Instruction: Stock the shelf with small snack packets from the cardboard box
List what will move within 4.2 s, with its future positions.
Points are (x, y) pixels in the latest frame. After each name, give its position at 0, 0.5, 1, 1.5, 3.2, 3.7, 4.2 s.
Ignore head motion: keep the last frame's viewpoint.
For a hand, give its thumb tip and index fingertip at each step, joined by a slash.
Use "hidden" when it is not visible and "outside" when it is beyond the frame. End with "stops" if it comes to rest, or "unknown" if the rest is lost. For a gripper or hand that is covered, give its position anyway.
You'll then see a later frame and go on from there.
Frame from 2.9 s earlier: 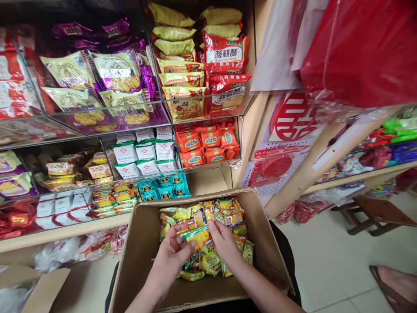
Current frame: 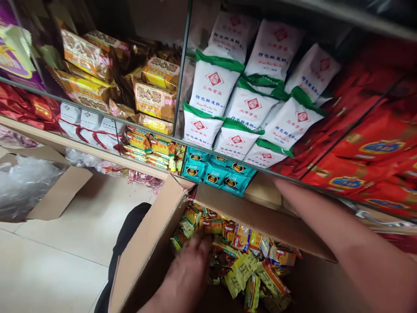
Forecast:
left hand: (207, 260)/(215, 241) (193, 226)/(195, 219) outside/(276, 283) (277, 307)/(268, 303) (178, 236)/(166, 204) (179, 235)/(167, 205) (174, 237)/(166, 206)

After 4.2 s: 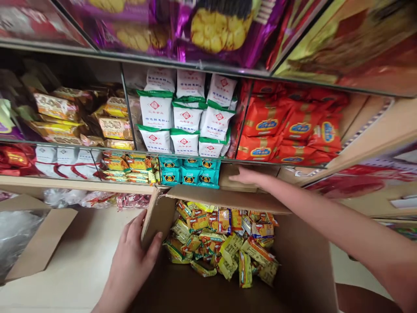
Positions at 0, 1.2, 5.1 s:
left hand: (157, 236)/(146, 212) (254, 263)/(247, 239) (179, 246)/(197, 233)

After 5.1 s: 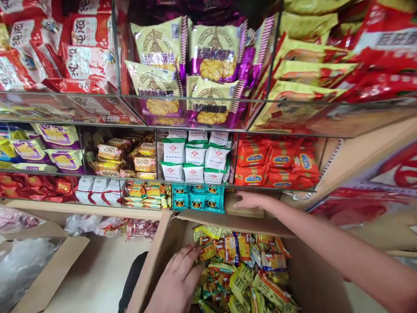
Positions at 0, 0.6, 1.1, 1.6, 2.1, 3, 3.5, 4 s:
yellow and green snack packet: hidden hidden (253, 286) (256, 293) (254, 289) (235, 195) hidden hidden
left hand: (189, 268)/(206, 255) (199, 228)/(201, 226) (237, 259)/(234, 264) (237, 266)/(236, 279) (233, 257)/(236, 262) (178, 239)/(166, 219) (177, 241)/(165, 223) (177, 247)/(175, 225)
right hand: (232, 203)/(232, 195) (272, 296)/(263, 294) (268, 261)/(256, 266) (271, 261)/(273, 287) (274, 257)/(257, 264) (237, 193)/(238, 194) (232, 184)/(233, 182) (231, 195)/(231, 192)

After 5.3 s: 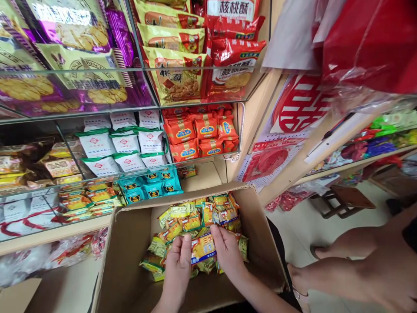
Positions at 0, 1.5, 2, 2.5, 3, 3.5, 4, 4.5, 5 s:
left hand: (190, 236)/(194, 244) (134, 228)/(118, 215) (136, 227)/(119, 214) (133, 227)/(118, 213) (147, 236)/(140, 218) (179, 250)/(196, 242) (188, 246)/(192, 239) (184, 255)/(188, 253) (183, 255)/(184, 246)

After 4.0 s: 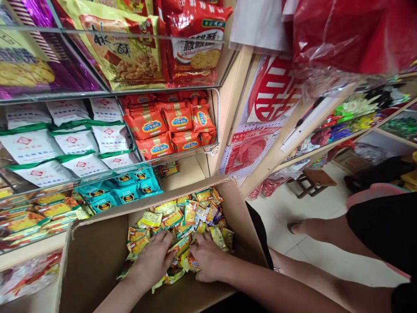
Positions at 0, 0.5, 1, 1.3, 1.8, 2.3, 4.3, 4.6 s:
orange and blue snack packet: hidden hidden hidden hidden hidden hidden (184, 170) (197, 176)
yellow and green snack packet: hidden (171, 256) (162, 257) (171, 256) (168, 263) (188, 185) hidden hidden
left hand: (169, 252)/(174, 243) (165, 262)/(170, 259) (160, 265)/(162, 255) (157, 249)/(160, 257) (147, 253)/(148, 271) (79, 246)/(64, 233) (99, 242)/(77, 228) (103, 263)/(99, 245)
right hand: (197, 277)/(193, 249) (185, 229)/(190, 202) (177, 236)/(174, 228) (180, 225)/(179, 243) (185, 229)/(182, 251) (191, 191)/(190, 183) (185, 172)/(188, 171) (205, 185)/(205, 182)

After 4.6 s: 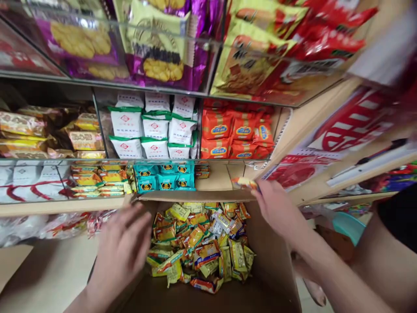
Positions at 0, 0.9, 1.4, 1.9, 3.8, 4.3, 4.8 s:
yellow and green snack packet: hidden (213, 251) (208, 244) (212, 241) hidden hidden hidden
left hand: (152, 235)/(155, 217) (213, 236)/(204, 226) (195, 236)/(190, 233) (196, 232)/(195, 245) (144, 218)/(127, 197) (174, 239)/(185, 228) (183, 220)/(183, 209)
right hand: (254, 195)/(253, 192) (215, 227)/(213, 237) (225, 230)/(217, 241) (230, 230)/(219, 229) unknown

